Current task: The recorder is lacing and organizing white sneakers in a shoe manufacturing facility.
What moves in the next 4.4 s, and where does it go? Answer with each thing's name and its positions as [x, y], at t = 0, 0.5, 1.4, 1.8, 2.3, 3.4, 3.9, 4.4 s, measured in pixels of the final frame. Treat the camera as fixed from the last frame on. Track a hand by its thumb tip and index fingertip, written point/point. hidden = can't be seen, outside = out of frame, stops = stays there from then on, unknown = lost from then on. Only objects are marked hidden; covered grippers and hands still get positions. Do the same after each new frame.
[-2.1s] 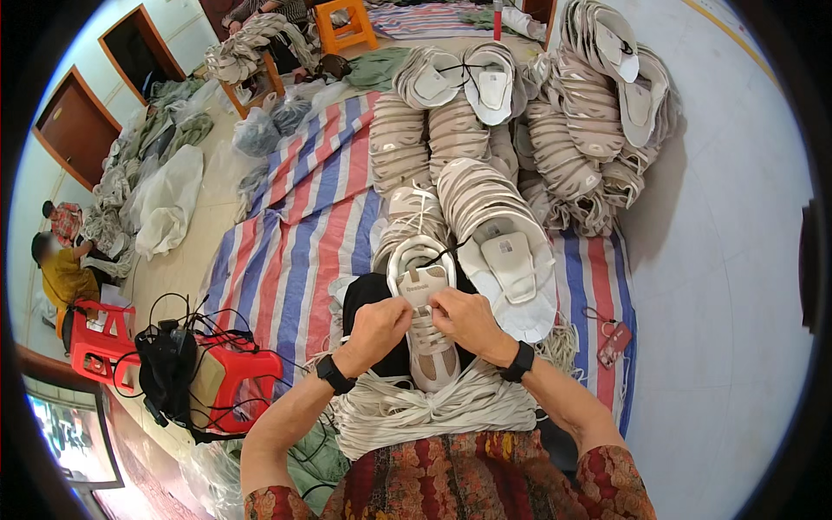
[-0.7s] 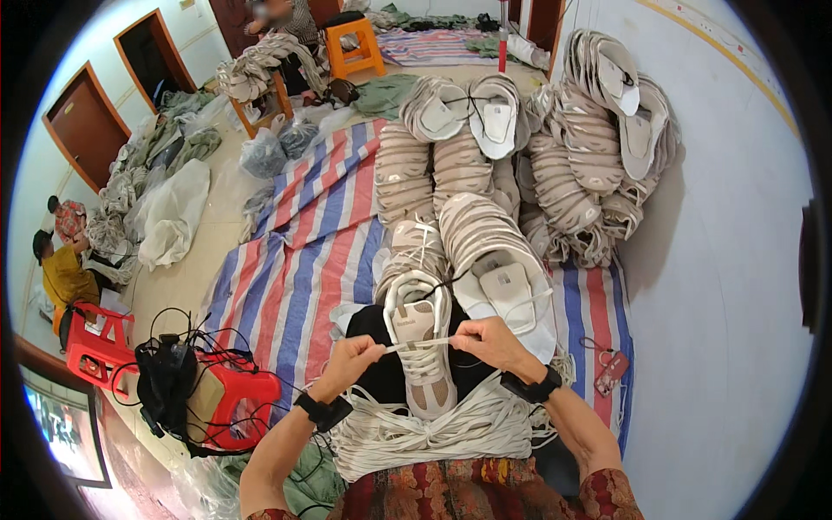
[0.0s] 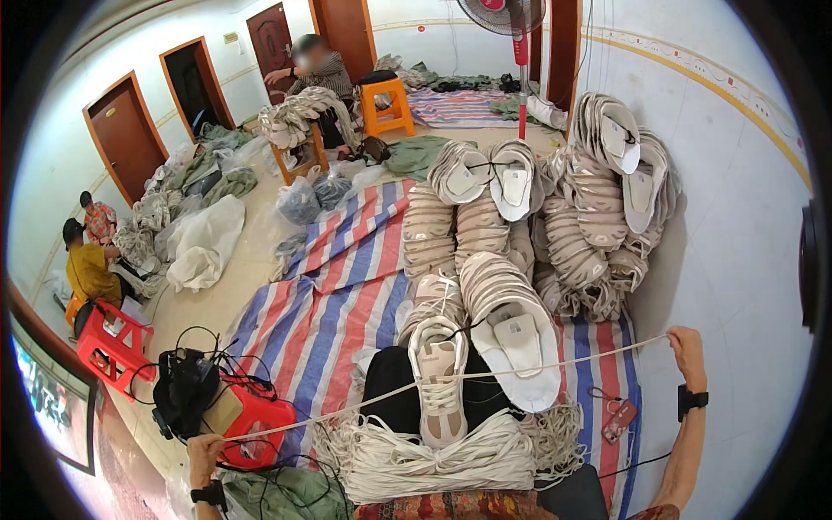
left hand: [221, 446]/[222, 447] [219, 401]/[218, 391] [456, 367]/[459, 367] [405, 368]/[408, 364] [423, 383]/[425, 385] [407, 409]/[405, 406] [400, 387]/[409, 373] [421, 365]/[432, 358]
right hand: [666, 340]/[666, 339] [611, 396]/[606, 384] [464, 373]/[464, 374] [441, 362]/[440, 356] [442, 375]/[436, 370] [471, 372]/[466, 361] [470, 366]/[465, 359] [512, 334]/[509, 324]

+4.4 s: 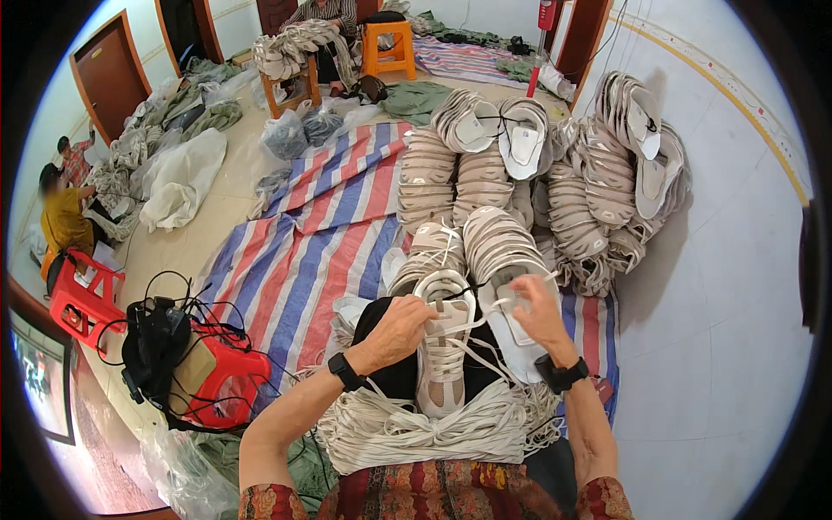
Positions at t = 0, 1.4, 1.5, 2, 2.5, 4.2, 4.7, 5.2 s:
flat white shoelace: [446, 337] [449, 359] [451, 358] [439, 337] [443, 343] [450, 341] [449, 350] [443, 348]
left hand: [421, 325]/[435, 317] [459, 341]/[463, 333] [459, 338]/[463, 332] [247, 277]/[244, 282] [406, 330]/[405, 316] [199, 370]/[198, 365] [235, 323]/[234, 308] [437, 309]/[441, 310]
right hand: [521, 300]/[520, 289] [469, 346]/[474, 327] [470, 345]/[477, 326] [470, 337]/[466, 324] [470, 386]/[473, 368] [657, 305]/[657, 302] [564, 351]/[558, 342] [469, 329]/[464, 330]

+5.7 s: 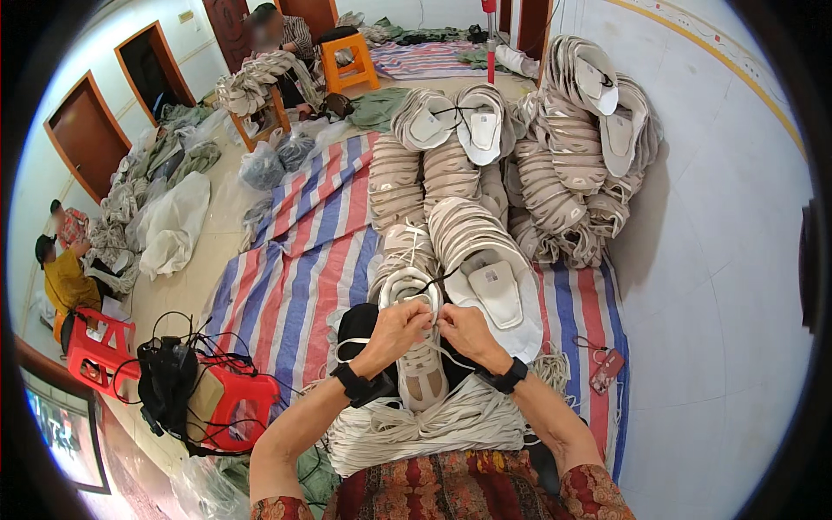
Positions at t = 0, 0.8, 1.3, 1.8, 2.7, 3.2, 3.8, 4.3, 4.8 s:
flat white shoelace: [420, 346] [414, 354] [416, 353] [416, 338] [425, 347] [416, 329] stops
left hand: [430, 316]/[432, 318] [393, 335]/[396, 337] [402, 328]/[397, 324] [388, 343]/[380, 332] [429, 320]/[428, 316] [353, 312]/[351, 310] [369, 324]/[368, 310] [316, 342]/[318, 338] [282, 364]/[283, 359]
right hand: [439, 322]/[439, 320] [410, 328]/[406, 323] [413, 322]/[413, 318] [504, 305]/[501, 279] [444, 328]/[434, 304] [437, 329]/[439, 308] [482, 327]/[479, 317] [564, 299]/[563, 293] [552, 328]/[549, 321]

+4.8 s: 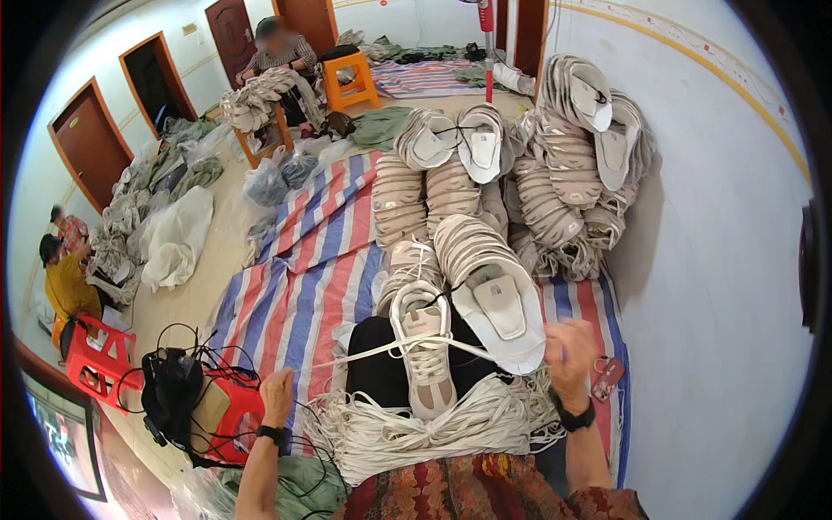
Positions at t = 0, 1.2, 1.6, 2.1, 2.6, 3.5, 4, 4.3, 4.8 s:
flat white shoelace: [424, 344] [432, 349] [420, 354] stops
left hand: [290, 376]/[291, 372] [415, 315]/[421, 316] [386, 335]/[391, 338] [396, 334]/[400, 339] [398, 340]/[401, 347] [396, 337]/[391, 338] [398, 345]/[396, 340] [396, 337]/[395, 338] [391, 339]/[393, 347]
right hand: [555, 333]/[552, 327] [443, 329]/[446, 328] [407, 323]/[406, 317] [416, 336]/[414, 331] [412, 341]/[409, 329] [416, 340]/[410, 332] [418, 341]/[411, 333] [419, 341]/[414, 333] [412, 342]/[406, 334]

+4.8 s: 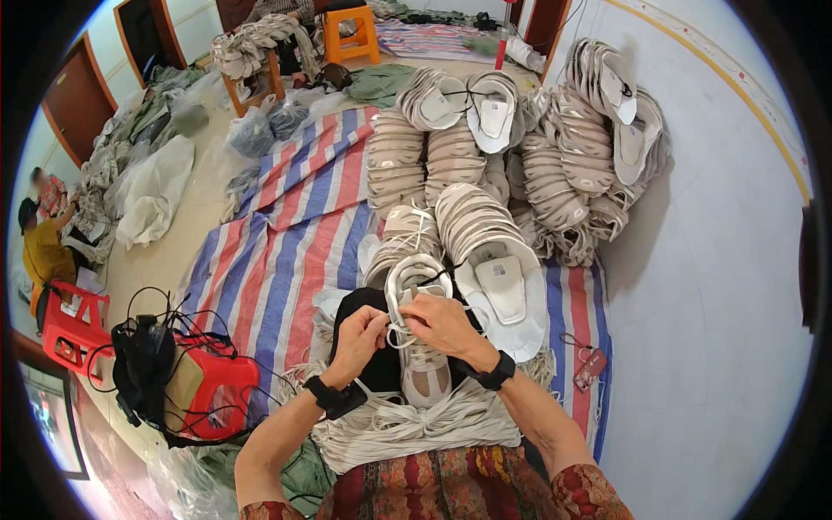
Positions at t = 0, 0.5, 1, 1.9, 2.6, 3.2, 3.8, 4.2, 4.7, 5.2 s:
beige and white sneaker upper: [421, 333] [422, 333] [421, 333] [425, 335] [422, 332] [424, 335] [417, 338] [456, 321] [451, 319] [497, 298]
flat white shoelace: [415, 342] [416, 343] [415, 341] [435, 330] [420, 314] [422, 322] [406, 333] [483, 279] [462, 292] hidden
left hand: [385, 317]/[387, 326] [389, 319]/[390, 325] [391, 315]/[385, 310] [437, 306]/[439, 300] [333, 326]/[327, 300] [399, 351]/[399, 337] [358, 312]/[350, 280] [357, 259]/[351, 230] [491, 254]/[499, 207] [447, 249]/[462, 209]
right hand: [410, 322]/[404, 313] [412, 321]/[404, 311] [404, 313]/[404, 311] [450, 306]/[448, 304] [449, 336]/[445, 303] [451, 344]/[456, 331] [377, 307]/[398, 306] [486, 277]/[493, 289] [465, 302]/[477, 309] [539, 275]/[536, 269]

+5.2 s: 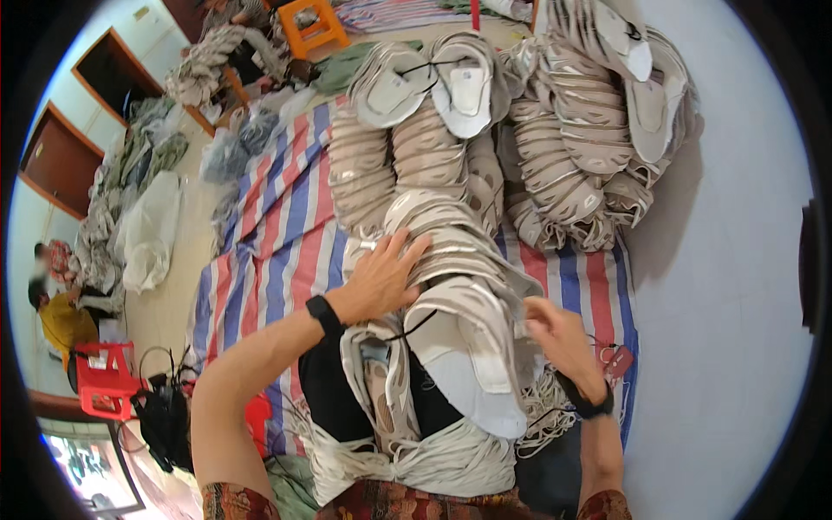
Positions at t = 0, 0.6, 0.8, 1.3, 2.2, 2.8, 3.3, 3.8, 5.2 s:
beige and white sneaker upper: [385, 396] [386, 381] [389, 373] [417, 370] [404, 388] [407, 391] [417, 387] [415, 391] [395, 397]
left hand: [412, 289]/[424, 238] [368, 322]/[369, 304] [358, 299]/[365, 280] [374, 324]/[369, 288] [350, 351]/[347, 339] [379, 373]/[380, 342] [400, 388]/[406, 355] [403, 397]/[407, 355] [409, 484]/[409, 485]
right hand: [527, 321]/[526, 309] [481, 389]/[473, 372] [423, 414]/[422, 396] [452, 371]/[456, 359] [391, 355]/[396, 342] [380, 330]/[370, 315] [419, 332]/[416, 324] [431, 336]/[414, 322] [685, 308]/[687, 296]

